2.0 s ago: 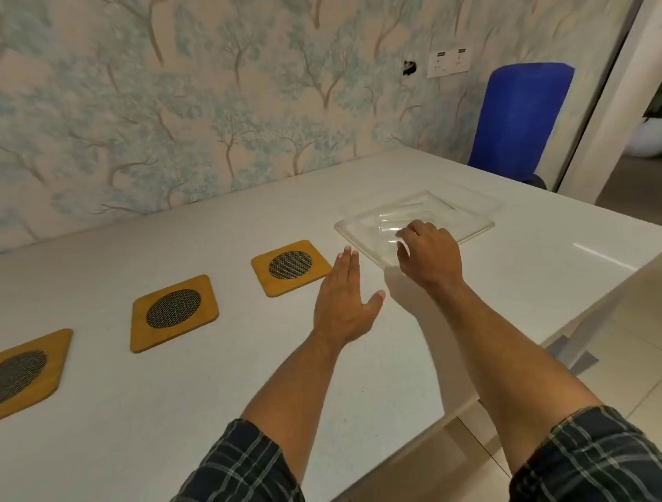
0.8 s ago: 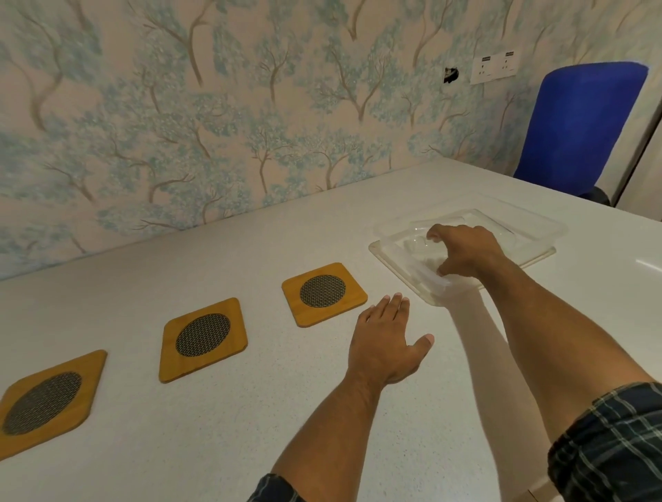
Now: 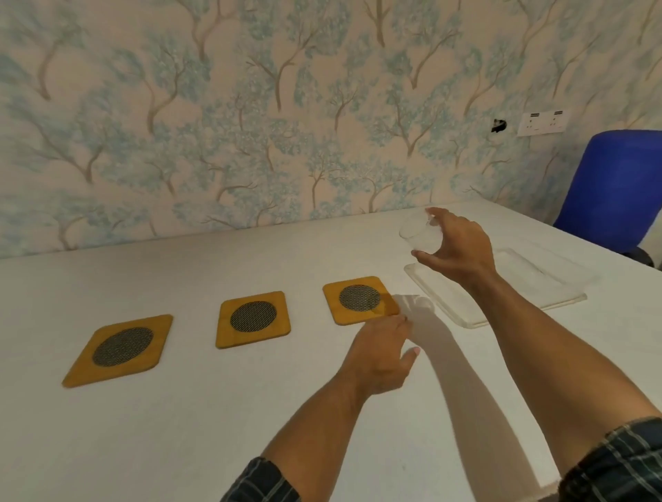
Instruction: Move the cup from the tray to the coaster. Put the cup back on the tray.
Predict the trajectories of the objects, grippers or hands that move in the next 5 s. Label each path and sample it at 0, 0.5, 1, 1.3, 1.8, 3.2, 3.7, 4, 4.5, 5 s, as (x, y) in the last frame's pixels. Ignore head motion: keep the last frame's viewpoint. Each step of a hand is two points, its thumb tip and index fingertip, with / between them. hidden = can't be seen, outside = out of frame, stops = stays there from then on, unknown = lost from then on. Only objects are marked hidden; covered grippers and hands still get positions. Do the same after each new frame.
clear plastic cup: (422, 234) (413, 242) (470, 252) (465, 249) (453, 253) hidden (442, 250) stops
left hand: (416, 348)/(409, 321) (362, 351)/(351, 321) (408, 360)/(395, 327) (408, 357)/(399, 323) (419, 348)/(404, 328) (439, 317)/(423, 296) stops
right hand: (413, 256)/(431, 212) (412, 263)/(422, 224) (461, 268)/(443, 247) (457, 263)/(446, 258) (447, 263)/(441, 266) (445, 261)/(422, 254) (483, 271)/(469, 237) (479, 270)/(465, 239) (472, 268)/(460, 242) (459, 253)/(469, 218)

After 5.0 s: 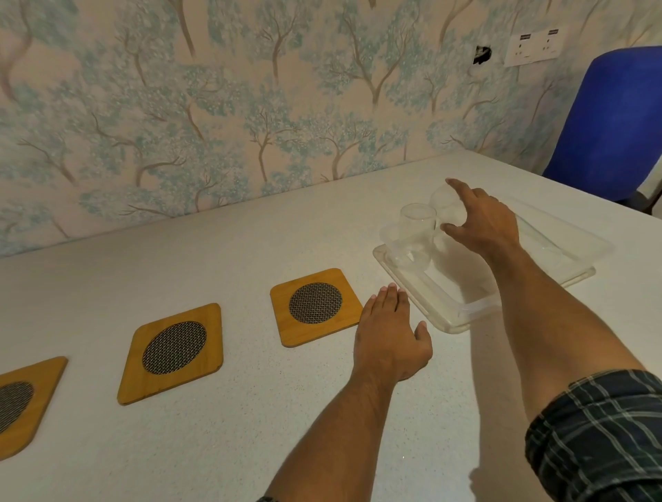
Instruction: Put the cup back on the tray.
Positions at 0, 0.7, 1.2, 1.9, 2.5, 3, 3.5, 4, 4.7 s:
clear plastic cup: (450, 210) (450, 215) (445, 229) (452, 218) stops
clear plastic cup: hidden hidden hidden hidden (511, 241) (519, 227) (506, 204) (494, 205) (494, 210)
right hand: (441, 228)/(452, 182) (431, 227)/(458, 194) (427, 241)/(454, 206) (494, 205)/(516, 182) (505, 263)/(528, 225) (498, 243)/(524, 206) (490, 212)/(511, 183) (484, 210)/(496, 182) (393, 202)/(399, 186)

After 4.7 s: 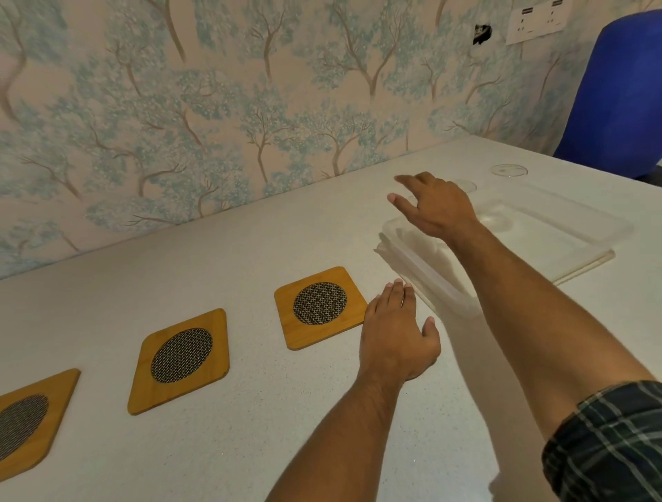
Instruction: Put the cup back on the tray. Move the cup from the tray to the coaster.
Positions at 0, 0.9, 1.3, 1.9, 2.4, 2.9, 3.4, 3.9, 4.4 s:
clear plastic cup: hidden (419, 218) (391, 212) (92, 315) outside outside outside stops
left hand: (429, 316)/(405, 281) (426, 324)/(412, 301) (375, 356)/(362, 320) (62, 458)/(16, 417) outside outside outside (241, 388)/(229, 341) (423, 353)/(399, 293)
right hand: (394, 194)/(400, 178) (397, 221)/(413, 200) (386, 220)/(390, 193) (86, 315)/(91, 276) outside outside outside (274, 277)/(272, 236) (440, 233)/(459, 207)

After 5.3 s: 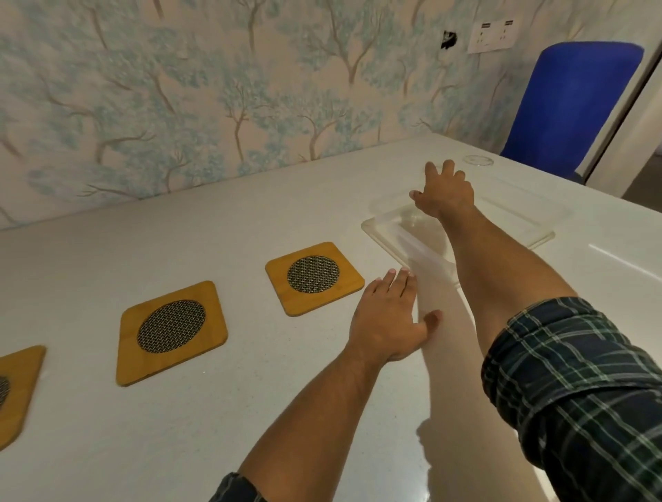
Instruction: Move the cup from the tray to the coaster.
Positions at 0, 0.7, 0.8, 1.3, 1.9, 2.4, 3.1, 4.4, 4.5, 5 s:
clear plastic cup: (435, 194) (430, 183) (427, 176) (317, 169) (156, 282) (152, 297) stops
left hand: (437, 309)/(409, 271) (430, 309)/(406, 276) (426, 313)/(404, 281) (380, 343)/(361, 317) (141, 376)/(83, 355) (145, 387)/(80, 366) (237, 370)/(224, 313) (454, 312)/(420, 269) stops
right hand: (415, 193)/(434, 167) (418, 199)/(435, 166) (416, 193)/(434, 157) (286, 191)/(307, 146) (120, 291)/(133, 238) (114, 304)/(128, 253) (244, 234)/(255, 219) (451, 180)/(478, 150) (451, 183)/(476, 155) (458, 185)/(477, 163)

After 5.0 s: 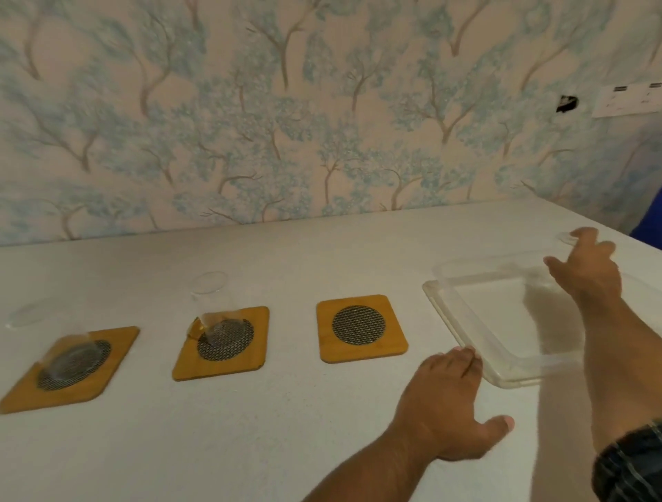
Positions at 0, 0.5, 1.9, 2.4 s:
clear plastic cup: (566, 259) (565, 235) (324, 308) (325, 312)
left hand: (507, 414)/(473, 350) (501, 416)/(472, 360) (178, 390)/(150, 357) (179, 387)/(149, 355)
right hand: (547, 263)/(577, 241) (529, 239)/(588, 202) (338, 299)/(363, 261) (336, 297)/(376, 258)

